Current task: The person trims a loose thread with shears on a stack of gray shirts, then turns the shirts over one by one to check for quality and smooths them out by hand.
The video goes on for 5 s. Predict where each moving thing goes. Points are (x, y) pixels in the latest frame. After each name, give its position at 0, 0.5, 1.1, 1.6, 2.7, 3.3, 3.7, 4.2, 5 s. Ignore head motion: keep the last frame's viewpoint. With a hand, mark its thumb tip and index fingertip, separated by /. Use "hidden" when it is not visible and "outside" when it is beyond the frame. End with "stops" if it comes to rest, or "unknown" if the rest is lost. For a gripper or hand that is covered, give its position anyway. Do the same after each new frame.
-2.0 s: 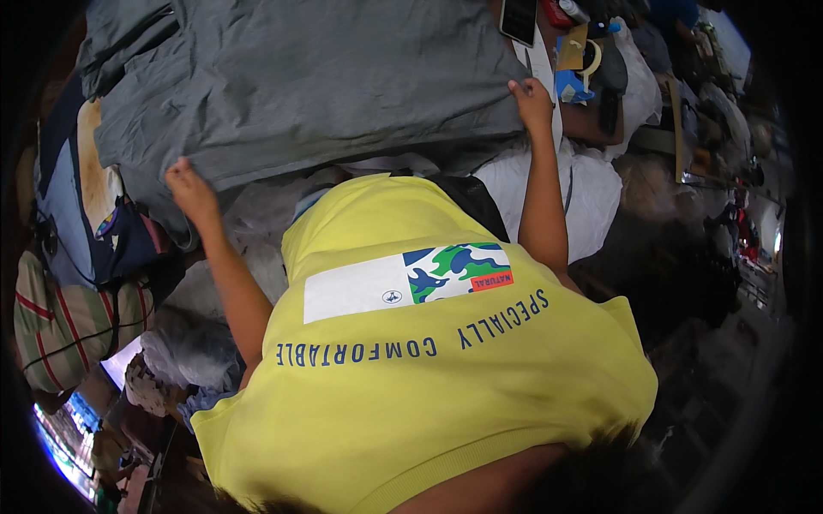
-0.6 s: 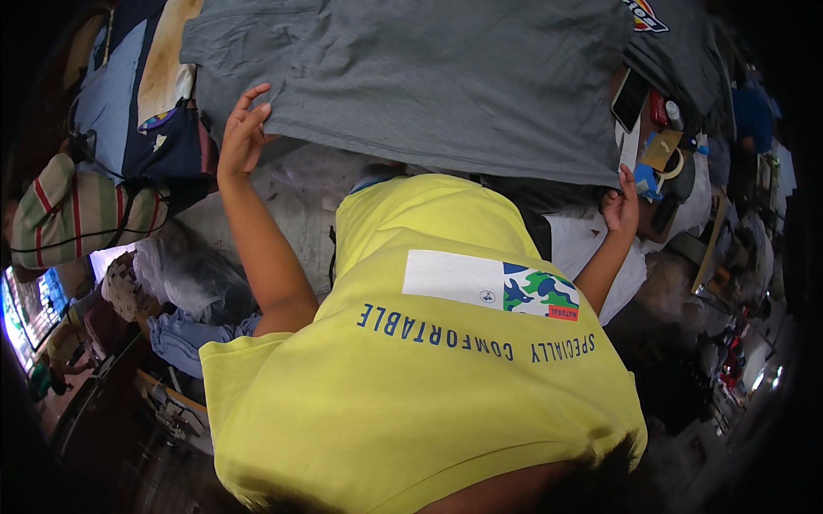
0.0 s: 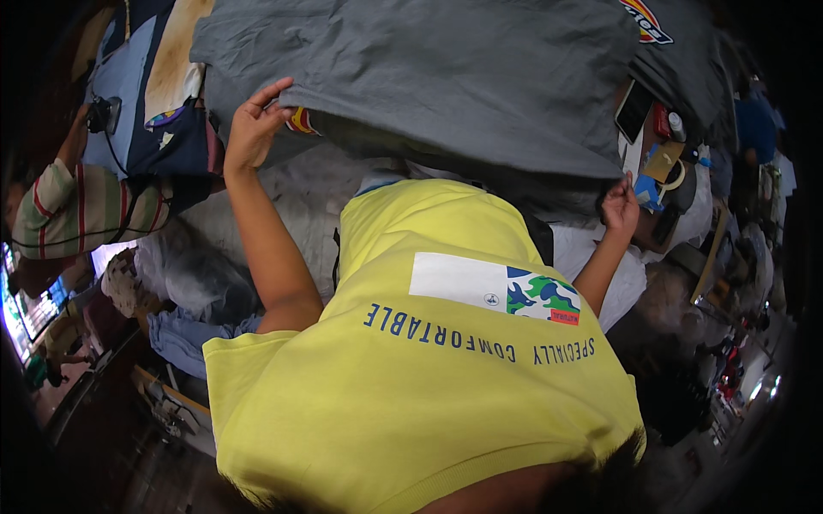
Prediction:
gray sleeveless Dickies shirt: (457, 71) (465, 54) (471, 52) (468, 50) (484, 52) (494, 50) (498, 44) (492, 52) (489, 58)
left hand: (288, 108)/(290, 84) (287, 74)/(288, 73) (298, 63)/(312, 68) (285, 61)/(303, 68) (289, 61)/(291, 60) (299, 69)/(285, 62) (502, 138)/(518, 115) (500, 138)/(515, 114) (411, 103)/(400, 77)
right hand: (626, 184)/(626, 173) (616, 173)/(615, 163) (613, 172)/(614, 162) (611, 173)/(615, 164) (606, 169)/(610, 163) (607, 155)/(611, 147) (549, 149)/(573, 129) (530, 148)/(539, 121) (543, 140)/(554, 120)

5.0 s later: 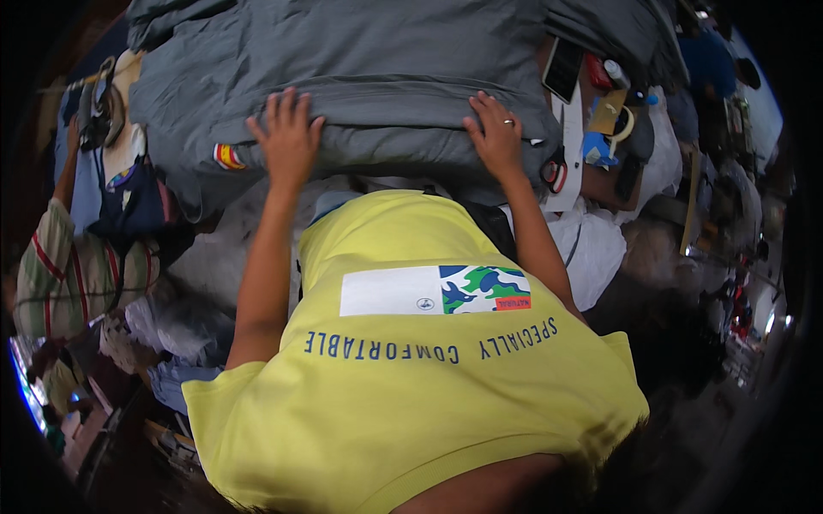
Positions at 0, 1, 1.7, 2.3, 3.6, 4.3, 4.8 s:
gray sleeveless Dickies shirt: (392, 54) (374, 39) (367, 45) (436, 24) (464, 125) (529, 116) (423, 82)
left hand: (325, 118)/(309, 96) (399, 74)/(392, 65) (430, 86)/(426, 84) (448, 119)/(449, 91) (335, 194)/(348, 180) (287, 107)/(293, 98) (274, 12)/outside
right hand: (468, 122)/(477, 99) (451, 97)/(453, 87) (433, 170)/(429, 160) (505, 39)/(486, 26) (519, 98)/(471, 91) (729, 173)/(748, 120) outside

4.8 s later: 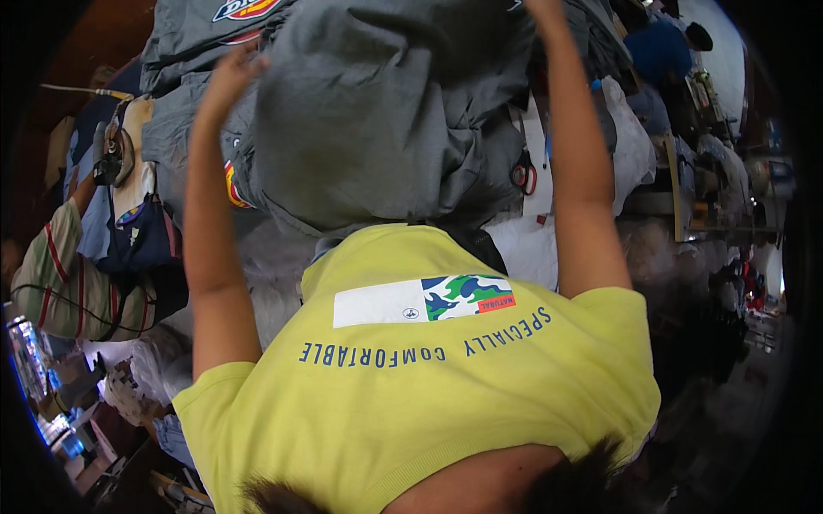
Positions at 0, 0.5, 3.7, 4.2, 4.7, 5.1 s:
gray sleeveless Dickies shirt: (386, 109) (362, 112) hidden (377, 50) (378, 84) (379, 101)
left hand: (262, 63)/(255, 43) (282, 190)/(271, 188) unknown
right hand: outside (364, 51)/(368, 40) unknown

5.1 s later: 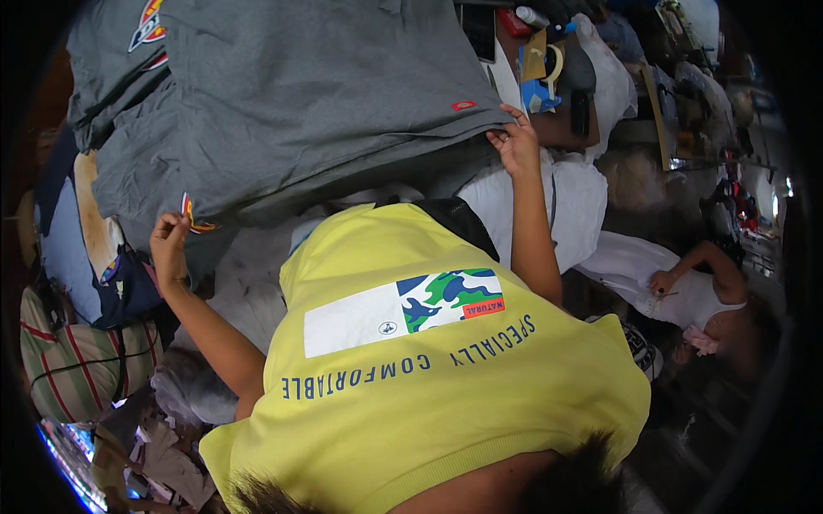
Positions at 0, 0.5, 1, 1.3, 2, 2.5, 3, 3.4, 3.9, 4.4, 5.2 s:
gray sleeveless Dickies shirt: (328, 84) (334, 106) (334, 112) (333, 112) (322, 123) (321, 124) (321, 123) (335, 112) (333, 104) (334, 96) (341, 100)
left hand: (178, 222)/(171, 214) (202, 223)/(194, 217) (192, 224)/(187, 230) (197, 224)/(192, 230) (200, 230)/(191, 230) (208, 236)/(203, 244) (208, 235)/(200, 242) (205, 239)/(195, 241) (189, 231)/(183, 224) (175, 187)/(174, 183) (212, 252)/(198, 236)
right hand: (505, 123)/(504, 106) (509, 129)/(508, 123) (503, 132)/(512, 124) (503, 132)/(512, 125) (506, 133)/(515, 126) (508, 131)/(517, 125) (507, 132)/(517, 124) (511, 136)/(512, 124) (504, 135)/(508, 121) (507, 91)/(511, 85) (502, 144)/(503, 147)

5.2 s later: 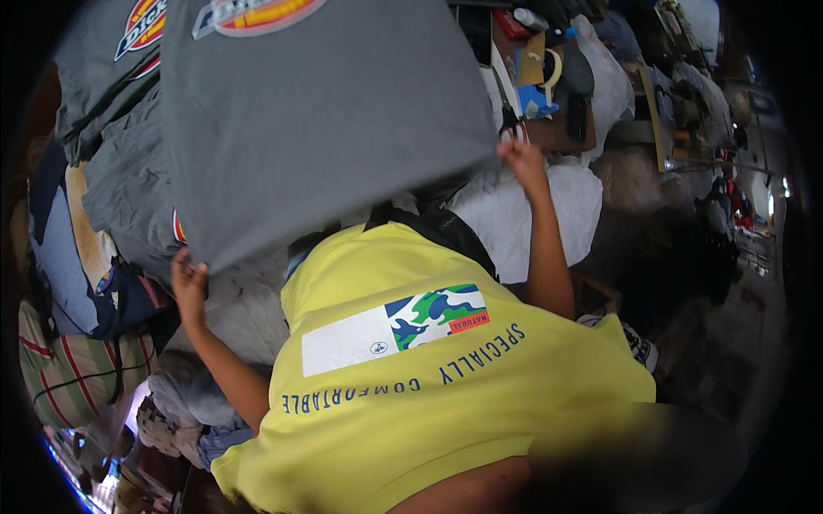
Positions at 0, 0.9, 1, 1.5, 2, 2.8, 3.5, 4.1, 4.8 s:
gray sleeveless Dickies shirt: (328, 109) (320, 126) (318, 126) (337, 148) (331, 140) (344, 137) (329, 146) (344, 161) (344, 222)
left hand: (205, 267)/(191, 251) (183, 190)/(174, 188) (182, 197)/(177, 196) (215, 210)/(204, 216) (384, 85)/(367, 71) (330, 60)/(355, 66) (241, 116)/(234, 119) (244, 185)/(264, 177) (145, 277)/(180, 225)
right hand: (495, 149)/(496, 152) (458, 108)/(470, 106) (466, 106)/(478, 111) (477, 129)/(480, 127) (374, 113)/(373, 90) (374, 100)/(371, 81) (412, 70)/(399, 62) (450, 115)/(429, 109) (554, 136)/(505, 126)

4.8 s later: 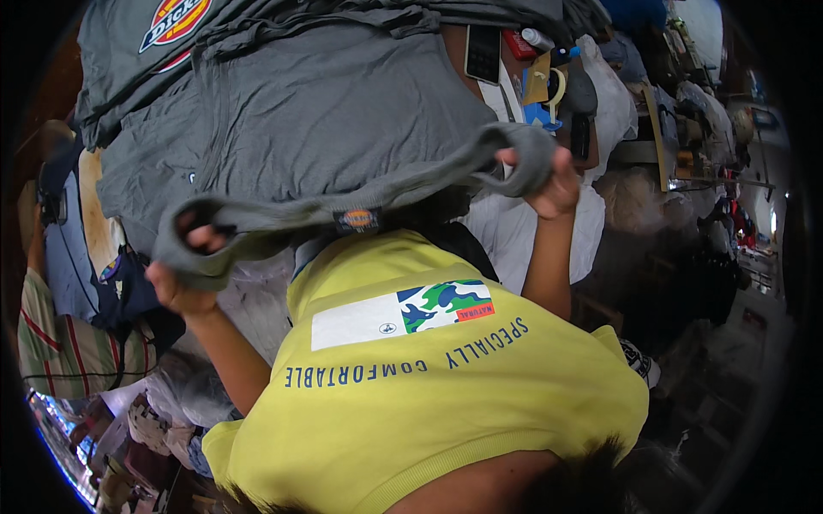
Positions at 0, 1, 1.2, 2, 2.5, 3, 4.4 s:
gray sleeveless Dickies shirt: (360, 218) (347, 149) (346, 153) (347, 159) (352, 159) (357, 157) (351, 156)
left hand: (157, 254)/(198, 208) (204, 90)/(221, 90) (206, 88)/(225, 90) (258, 246)/(253, 231) (263, 250)/(261, 240) (276, 262)/(273, 238) (224, 115)/(207, 109)
right hand: (558, 153)/(514, 143) (445, 36)/(429, 42) (444, 33)/(426, 40) (471, 201)/(467, 191) (482, 203)/(489, 211) (493, 199)/(494, 202) (436, 94)/(446, 74)

